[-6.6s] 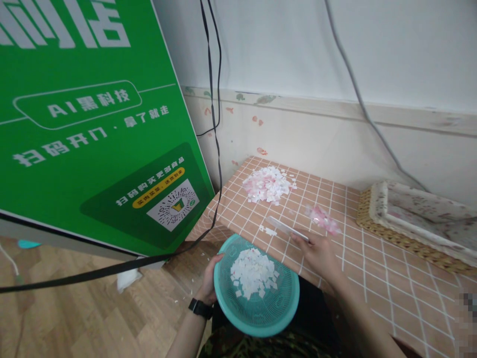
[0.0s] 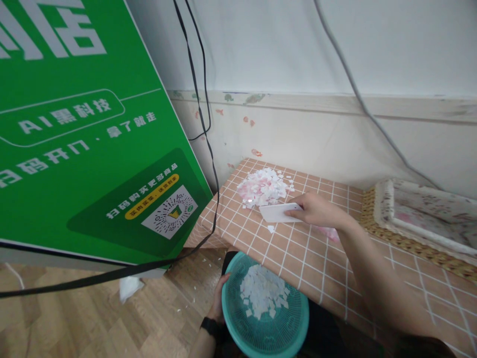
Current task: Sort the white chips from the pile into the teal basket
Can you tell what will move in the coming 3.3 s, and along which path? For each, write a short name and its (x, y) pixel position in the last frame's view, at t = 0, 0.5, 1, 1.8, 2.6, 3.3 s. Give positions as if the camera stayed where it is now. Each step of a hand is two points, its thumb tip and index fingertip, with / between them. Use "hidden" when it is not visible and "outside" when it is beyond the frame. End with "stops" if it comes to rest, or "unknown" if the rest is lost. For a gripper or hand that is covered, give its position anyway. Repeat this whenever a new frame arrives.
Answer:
white flat scraper card: (281, 213) (284, 211) (282, 216) (289, 215) (303, 230) (293, 254)
right hand: (290, 213)/(295, 218) (291, 212)/(298, 217) (289, 215)/(293, 220) (299, 214)/(307, 219) (315, 236)/(311, 238) (304, 263)/(296, 260)

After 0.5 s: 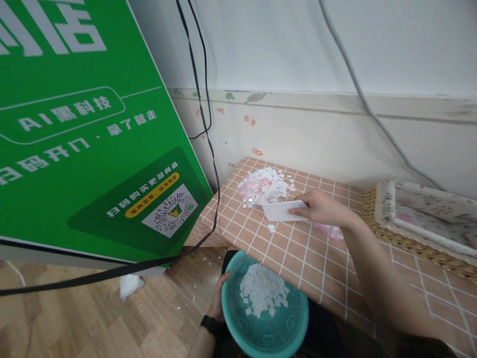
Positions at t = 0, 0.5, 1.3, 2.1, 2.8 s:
white flat scraper card: (285, 211) (283, 215) (290, 215) (304, 230) (293, 254)
right hand: (292, 211)/(299, 217) (290, 215)/(294, 220) (300, 214)/(308, 218) (316, 236)/(312, 237) (304, 262)/(296, 259)

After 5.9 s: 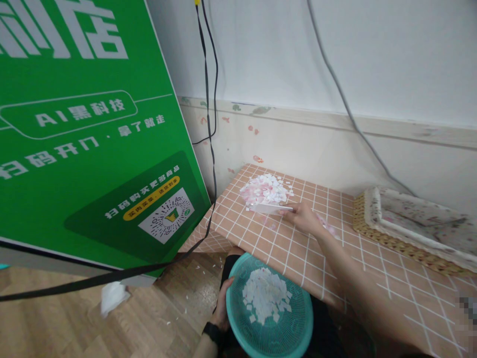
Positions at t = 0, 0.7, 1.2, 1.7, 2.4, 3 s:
white flat scraper card: (271, 209) (268, 212) (268, 212) (272, 222) (321, 222) (330, 224)
right hand: (281, 211)/(280, 216) (276, 214)/(273, 215) (273, 214)/(271, 215) (280, 228)/(280, 236) (327, 227)/(326, 229) (335, 227)/(333, 230)

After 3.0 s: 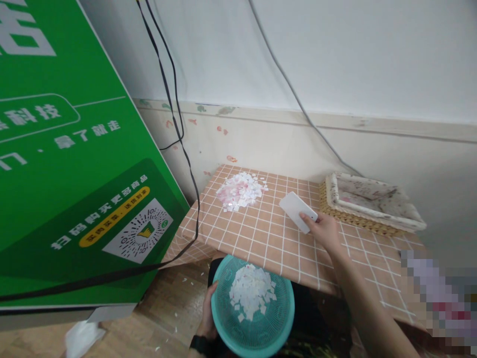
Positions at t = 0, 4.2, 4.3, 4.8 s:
white flat scraper card: (299, 212) (257, 201) (262, 202) (257, 201)
left hand: (221, 283)/(228, 281) (217, 279)/(222, 273) stops
right hand: (303, 214)/(303, 217) (264, 199)/(268, 203) (266, 200)/(271, 202) (262, 200)/(265, 202)

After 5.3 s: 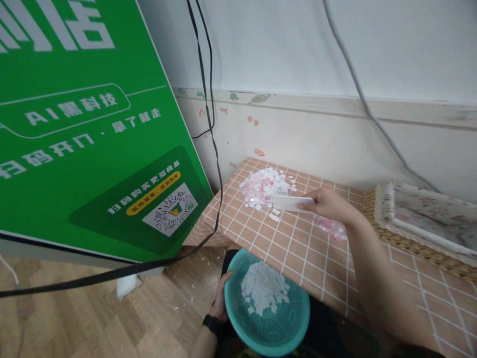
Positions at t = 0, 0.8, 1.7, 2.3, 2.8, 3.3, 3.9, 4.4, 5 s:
teal plastic basket: (266, 304) (261, 304) (255, 305) (255, 304) (260, 305) (258, 303) stops
white flat scraper card: (292, 203) (295, 220) (277, 260) (265, 219) (279, 215) (272, 214) (276, 209) (277, 211) (272, 215)
right hand: (301, 206)/(302, 209) (306, 228)/(300, 224) (290, 269)/(278, 258) (275, 227)/(269, 223) (287, 221)/(283, 217) (281, 221)/(276, 215) (284, 218)/(280, 214) (283, 218)/(279, 214) (281, 220)/(277, 218)

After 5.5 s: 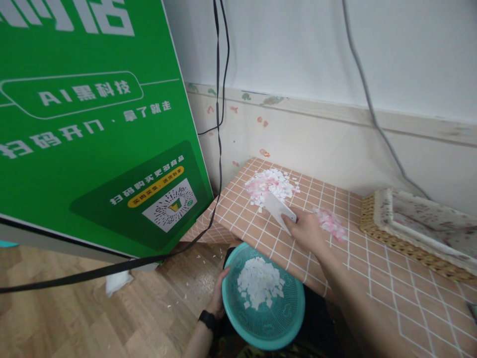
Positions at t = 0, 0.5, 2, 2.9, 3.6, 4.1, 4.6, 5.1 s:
teal plastic basket: (263, 296) hidden (244, 282) (239, 280) stops
white flat scraper card: (279, 211) (278, 208) (265, 221) (263, 204) (264, 207) (263, 211) (262, 220) (258, 239)
right hand: (288, 215)/(283, 214) (286, 212)/(282, 209) (273, 224)/(268, 222) (270, 210)/(268, 209) (271, 208)/(270, 210) (271, 214)/(266, 214) (271, 228)/(262, 220) (269, 246)/(258, 238)

